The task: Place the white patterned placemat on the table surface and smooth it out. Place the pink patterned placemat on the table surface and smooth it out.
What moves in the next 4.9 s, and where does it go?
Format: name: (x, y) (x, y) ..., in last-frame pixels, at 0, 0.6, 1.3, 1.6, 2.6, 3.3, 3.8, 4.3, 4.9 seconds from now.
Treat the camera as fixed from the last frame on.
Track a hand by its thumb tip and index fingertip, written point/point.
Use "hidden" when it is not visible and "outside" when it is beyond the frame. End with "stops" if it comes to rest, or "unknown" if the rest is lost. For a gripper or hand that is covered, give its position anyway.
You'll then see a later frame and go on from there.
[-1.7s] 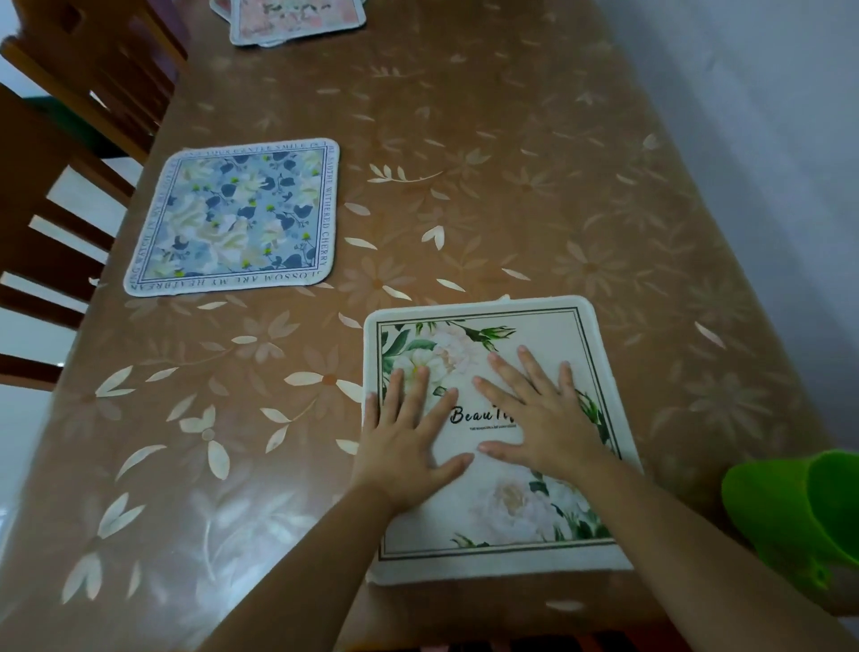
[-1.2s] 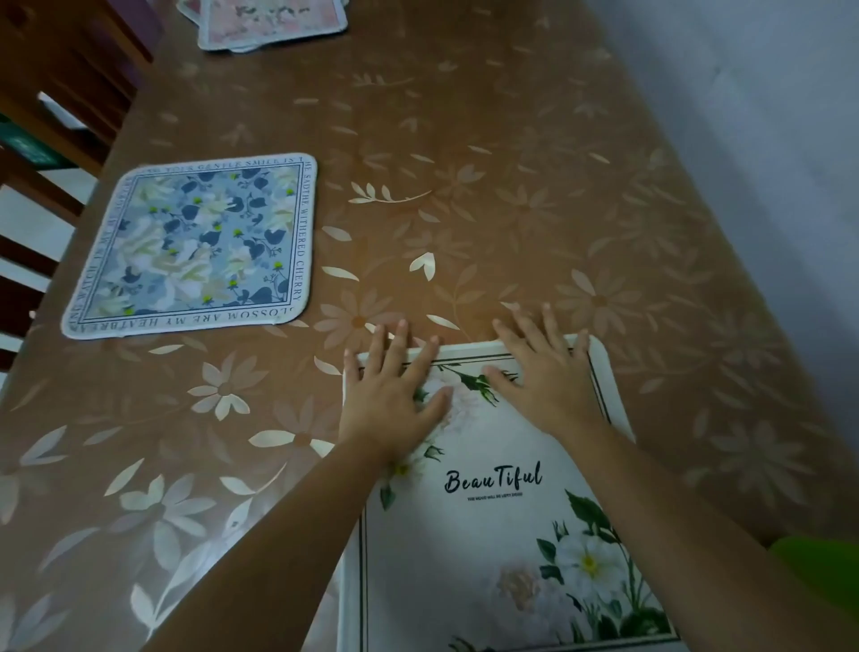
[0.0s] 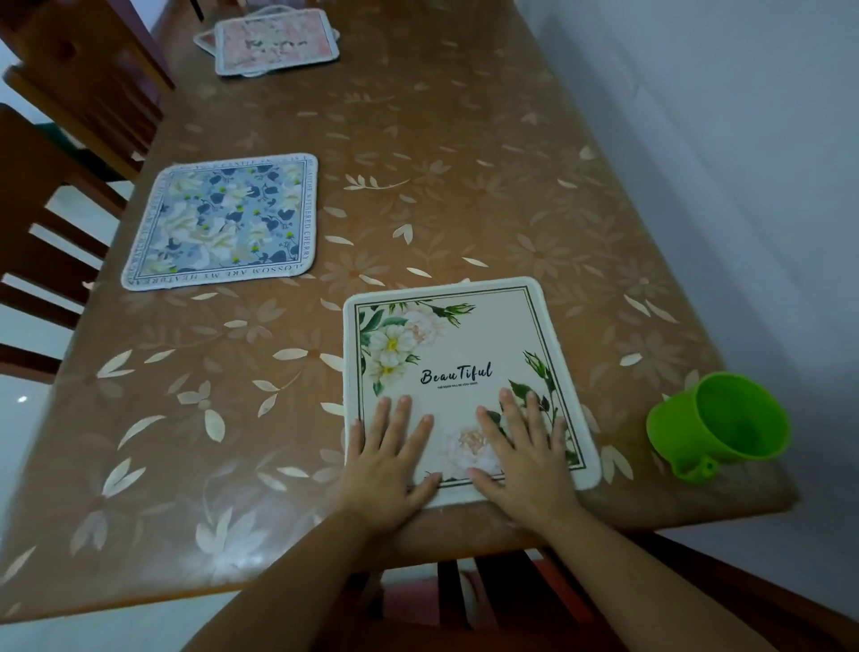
left hand: (439, 469)/(428, 409) (246, 523)/(233, 471) outside outside outside outside outside outside outside
right hand: (468, 466)/(482, 411) (313, 451)/(322, 400) outside outside outside outside outside outside outside

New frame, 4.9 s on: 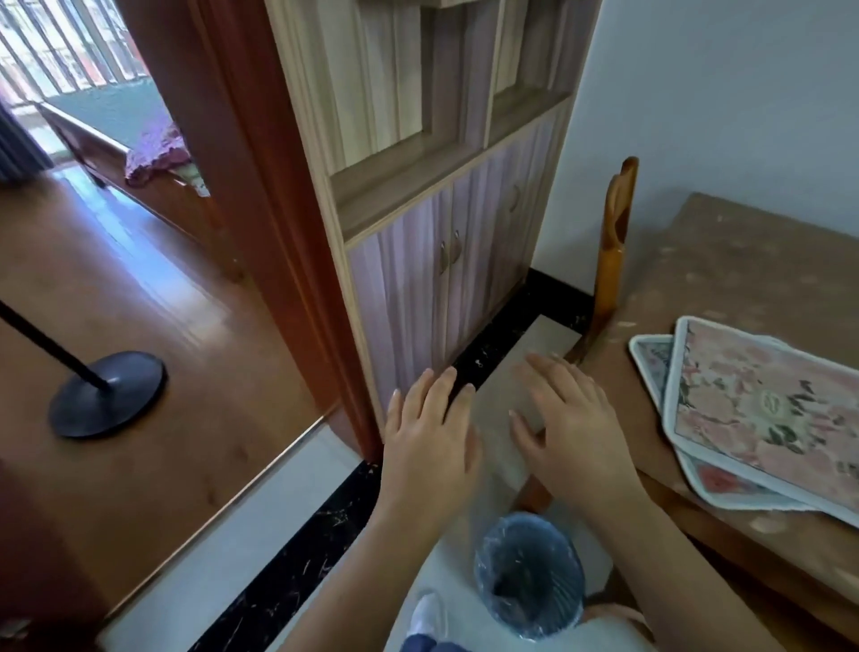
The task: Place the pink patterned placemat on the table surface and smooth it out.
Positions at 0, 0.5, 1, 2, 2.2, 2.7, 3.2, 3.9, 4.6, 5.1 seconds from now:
pale pink floral placemat: (774, 406) (774, 406) (774, 406) (774, 406) (774, 406) (769, 406) (771, 389) (760, 338) (782, 313) (766, 278)
left hand: (471, 429)/(465, 389) (532, 325)/(539, 296) (590, 294)/(611, 281) (663, 376)/(688, 375) (657, 385)/(687, 383) (674, 376)/(691, 380) (697, 352)/(703, 355) (716, 286)/(721, 289) (720, 272)/(724, 273) (711, 240)/(714, 240)
right hand: (514, 412)/(516, 365) (568, 320)/(585, 288) (629, 314)/(668, 295) (666, 388)/(703, 393) (660, 389)/(693, 395) (677, 383)/(695, 393) (689, 363)/(694, 365) (708, 308)/(711, 309) (725, 286)/(727, 283) (706, 254)/(708, 253)

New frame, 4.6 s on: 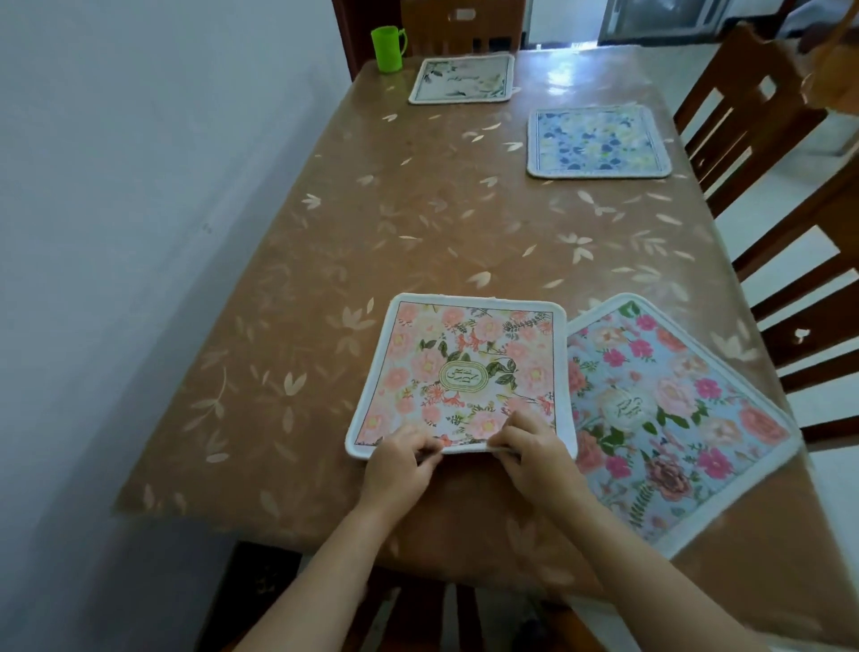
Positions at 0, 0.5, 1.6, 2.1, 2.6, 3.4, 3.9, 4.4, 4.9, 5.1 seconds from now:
pale pink floral placemat: (464, 374) (384, 391) (338, 393) (318, 396) (340, 393) (387, 391) (386, 395) stops
left hand: (440, 453)/(442, 447) (334, 471)/(337, 467) (290, 499)/(290, 494) (257, 488)/(256, 489) (270, 493)/(269, 492) (308, 492)/(306, 487) (314, 496)/(304, 493) (314, 503)/(301, 499) (323, 496)/(318, 469) (343, 485)/(338, 430)
right hand: (496, 448)/(496, 446) (408, 480)/(407, 477) (351, 484)/(351, 479) (311, 487)/(315, 482) (385, 486)/(379, 483) (444, 500)/(442, 496) (449, 509)/(446, 510) (448, 520)/(445, 521) (428, 518)/(438, 501) (404, 504)/(409, 453)

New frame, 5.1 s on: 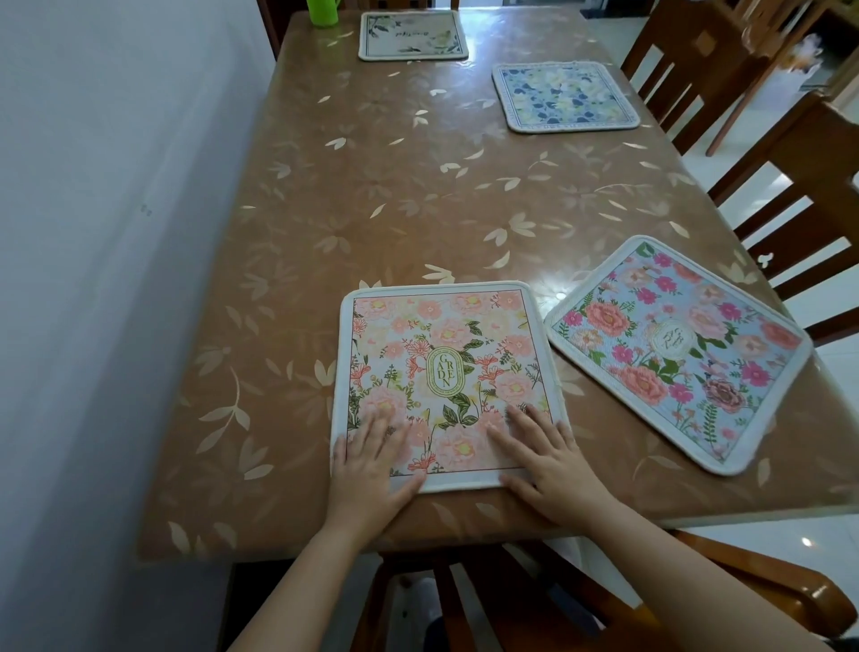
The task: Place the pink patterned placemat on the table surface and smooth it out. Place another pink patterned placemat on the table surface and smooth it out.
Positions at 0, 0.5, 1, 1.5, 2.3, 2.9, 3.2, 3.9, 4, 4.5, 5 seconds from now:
light blue placemat with pink roses: (672, 339) (672, 339) (672, 339) (672, 339) (672, 339) (672, 339) (672, 339) (676, 338) (680, 339) (740, 363) (802, 346)
left hand: (423, 468)/(403, 411) (434, 374)/(421, 327) (423, 323)/(399, 288) (442, 411)/(415, 358) (473, 446)/(453, 404) (616, 417)/(609, 382) (643, 424)/(637, 387) (635, 409)/(640, 399) (644, 403)/(647, 397) (790, 418)/(782, 411) outside
right hand: (496, 472)/(489, 420) (455, 390)/(449, 334) (458, 326)/(476, 285) (462, 413)/(483, 357) (500, 462)/(505, 412) (669, 394)/(662, 366) (674, 421)/(675, 398) (679, 427)/(690, 421) (684, 416)/(688, 418) (817, 437)/(831, 435) outside

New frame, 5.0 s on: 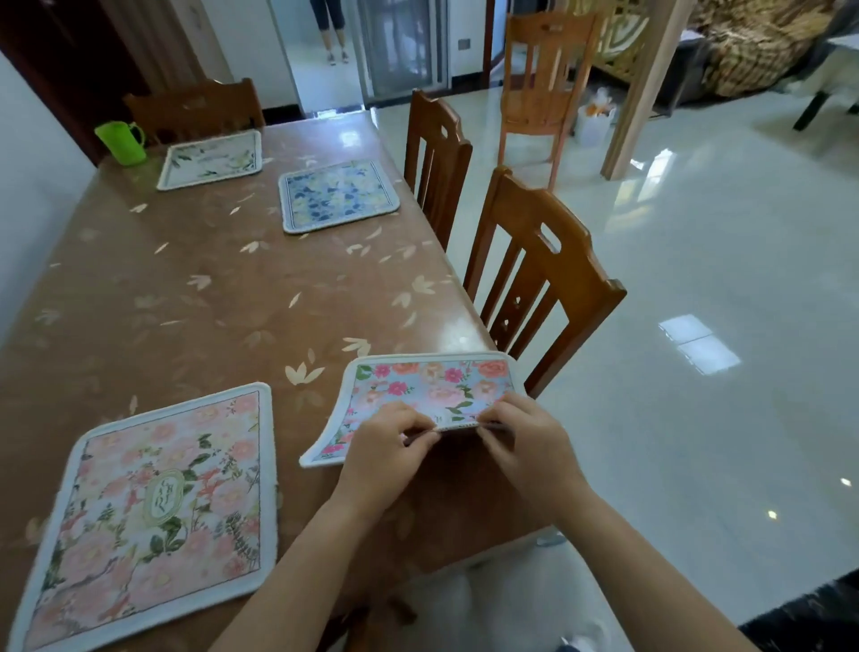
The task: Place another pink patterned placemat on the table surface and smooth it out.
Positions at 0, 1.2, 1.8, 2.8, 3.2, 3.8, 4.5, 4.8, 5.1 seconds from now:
light blue placemat with pink roses: (427, 407) (439, 352) (499, 326) (524, 247) (464, 222) (355, 205) (358, 294) stops
left hand: (436, 430)/(436, 426) (460, 344)/(454, 343) (521, 319)/(514, 321) (533, 241)/(530, 245) (454, 208)/(455, 210) (339, 191)/(341, 191) (415, 294)/(415, 300) (422, 301)/(413, 309) (424, 304)/(423, 310)
right hand: (480, 431)/(482, 423) (481, 312)/(476, 311) (528, 287)/(519, 286) (541, 210)/(533, 209) (465, 174)/(464, 173) (356, 161)/(356, 158) (407, 267)/(405, 270) (410, 267)/(400, 273) (413, 265)/(406, 270)

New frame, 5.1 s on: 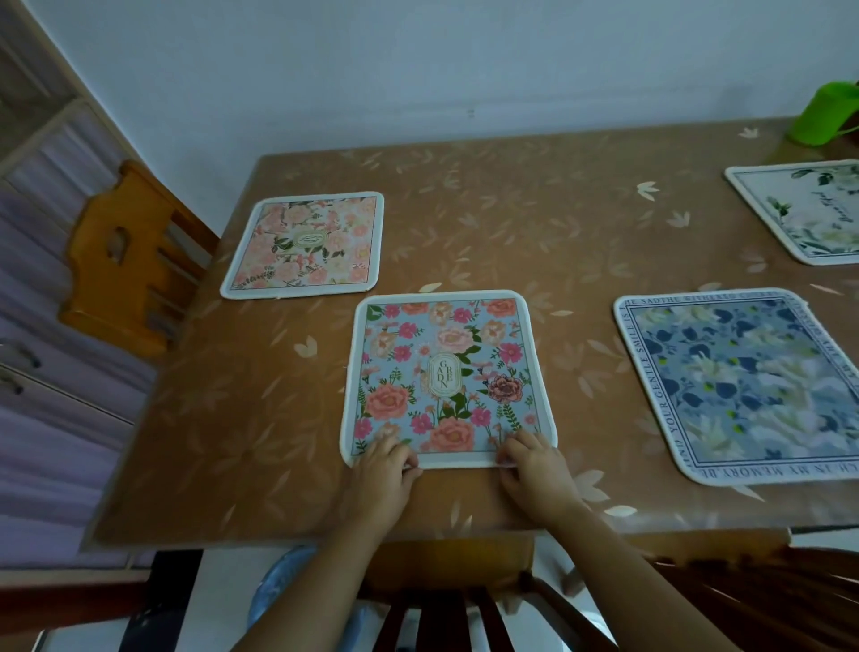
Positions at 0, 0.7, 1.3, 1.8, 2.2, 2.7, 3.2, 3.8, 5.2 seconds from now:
light blue placemat with pink roses: (444, 374) (443, 390) stops
left hand: (420, 462)/(414, 459) (420, 486)/(411, 487) (415, 489)/(402, 489) (415, 492)/(402, 493) (415, 493)/(400, 494) (415, 497)/(401, 496) (438, 491)/(426, 435) (429, 381)/(423, 345) (420, 431)/(403, 392)
right hand: (502, 463)/(500, 453) (503, 486)/(504, 476) (507, 488)/(512, 480) (509, 490)/(513, 485) (509, 493)/(513, 487) (509, 493)/(514, 487) (456, 468)/(467, 416) (435, 375)/(438, 332) (472, 428)/(497, 383)

